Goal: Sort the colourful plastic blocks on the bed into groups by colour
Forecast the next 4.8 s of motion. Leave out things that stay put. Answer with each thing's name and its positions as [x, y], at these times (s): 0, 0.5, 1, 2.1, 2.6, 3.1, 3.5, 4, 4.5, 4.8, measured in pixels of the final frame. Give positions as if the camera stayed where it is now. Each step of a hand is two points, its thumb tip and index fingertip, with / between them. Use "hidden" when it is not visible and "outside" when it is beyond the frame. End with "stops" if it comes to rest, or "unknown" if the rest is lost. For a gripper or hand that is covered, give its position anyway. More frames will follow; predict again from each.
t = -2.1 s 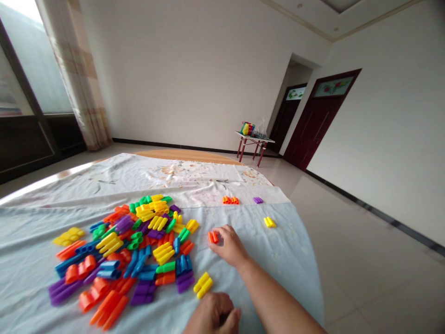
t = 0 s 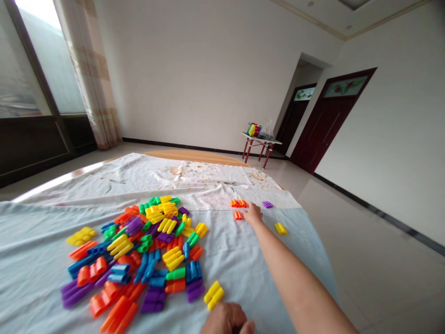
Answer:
yellow plastic block: [202, 229] [202, 229] [204, 229] [289, 223] [287, 227] stops
blue plastic block: [194, 271] [194, 271] [194, 271] [194, 271] [194, 271] [194, 271] [194, 271] [194, 271] [198, 271] [219, 245]
right hand: [246, 211]/[246, 203] [218, 245]/[210, 239] [203, 236]/[198, 230] [288, 228]/[287, 220] [292, 227]/[291, 224] [288, 230]/[287, 225] [274, 227]/[271, 221] [198, 273]/[195, 263] [200, 280]/[195, 261] [220, 252]/[216, 237]

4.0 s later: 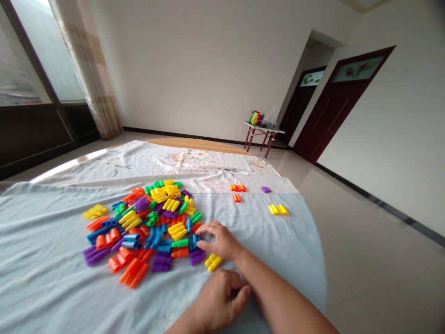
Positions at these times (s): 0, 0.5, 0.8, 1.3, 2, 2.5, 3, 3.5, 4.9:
blue plastic block: [195, 242] [198, 242] [218, 222] [224, 221] [243, 227] [248, 234] [244, 222] [242, 218] [242, 210]
right hand: [199, 243]/[196, 235] [200, 248]/[195, 233] [219, 227]/[215, 215] [229, 225]/[223, 214] [241, 237]/[236, 220] [248, 244]/[242, 226] [243, 229]/[241, 213] [244, 223]/[241, 213] [245, 214]/[244, 207]

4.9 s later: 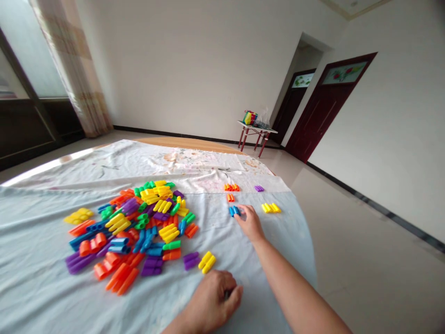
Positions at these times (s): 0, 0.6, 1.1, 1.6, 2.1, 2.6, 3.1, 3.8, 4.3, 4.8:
blue plastic block: [183, 226] [180, 232] [185, 238] [212, 228] [212, 227] [236, 221] [238, 224] stops
orange plastic block: [191, 230] [191, 230] [191, 230] [191, 230] [191, 230] [191, 230] [191, 230] [191, 230] [195, 239] [201, 230]
right hand: [238, 214]/[237, 207] [184, 238]/[175, 230] [187, 240]/[182, 236] [214, 228]/[212, 221] [212, 234]/[208, 225] [238, 227]/[233, 220] [239, 228]/[238, 222] [208, 236]/[203, 234] [200, 242]/[191, 237] [205, 232]/[198, 229]

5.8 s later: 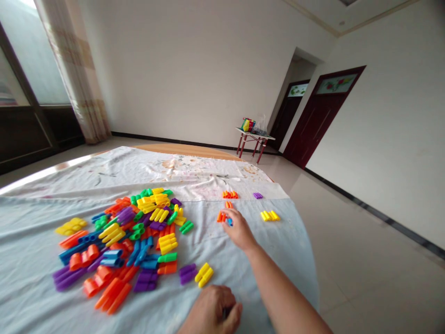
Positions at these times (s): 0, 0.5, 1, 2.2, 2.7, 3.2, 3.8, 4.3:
orange plastic block: [222, 217] [236, 204] stops
yellow plastic block: [204, 275] [204, 275] [204, 275] [198, 263] [199, 260] [228, 226] [276, 228] [276, 228]
purple plastic block: [188, 274] [188, 274] [188, 274] [182, 266] stops
right hand: [225, 223]/[220, 212] [241, 207]/[232, 201] [239, 204]/[233, 198] [199, 280]/[192, 256] [200, 280]/[195, 253] [230, 236]/[229, 220] [278, 232]/[276, 224] [276, 227]/[274, 219]

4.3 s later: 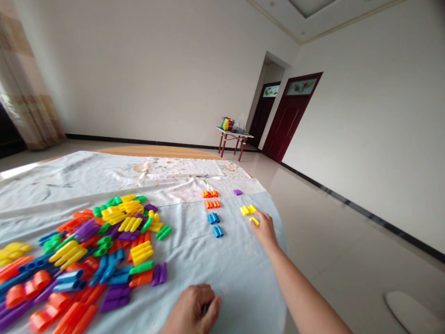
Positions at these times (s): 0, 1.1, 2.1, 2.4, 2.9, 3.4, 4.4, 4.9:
green three-tube plastic block: [141, 267] [146, 270] [158, 253] [167, 255] [184, 255] [232, 248] [237, 257] [237, 257]
orange plastic block: [141, 278] [140, 279] [164, 247] [172, 248] [165, 259] stops
left hand: [221, 295]/[209, 319] [211, 296]/[204, 322] [209, 284]/[206, 310] [208, 284]/[205, 310] [208, 283]/[205, 311] [209, 282]/[206, 309] [213, 302]/[210, 328] [217, 307]/[214, 329]
right hand: [254, 220]/[253, 213] [144, 286]/[140, 264] [166, 265]/[163, 233] [170, 267]/[170, 232] [186, 267]/[180, 234] [239, 256]/[225, 238] [172, 266]/[166, 257] [163, 278]/[162, 258]

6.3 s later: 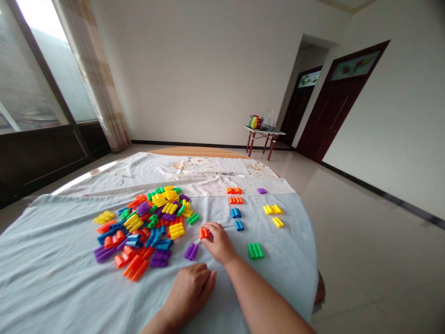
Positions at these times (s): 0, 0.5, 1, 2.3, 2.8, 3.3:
orange plastic block: [205, 233] [225, 209] [232, 196] [228, 200] stops
pile of colourful plastic blocks: [145, 228] [145, 228] [145, 228] [157, 228] [161, 232] [161, 237]
left hand: [214, 274]/[207, 290] [213, 272]/[207, 287] [211, 270]/[206, 286] [130, 219]/[129, 214] [155, 222]/[154, 216] unknown
right hand: [205, 238]/[200, 226] [225, 214]/[222, 203] [236, 200]/[230, 194] [199, 219]/[195, 212] [194, 225]/[189, 219] [183, 235]/[179, 227]

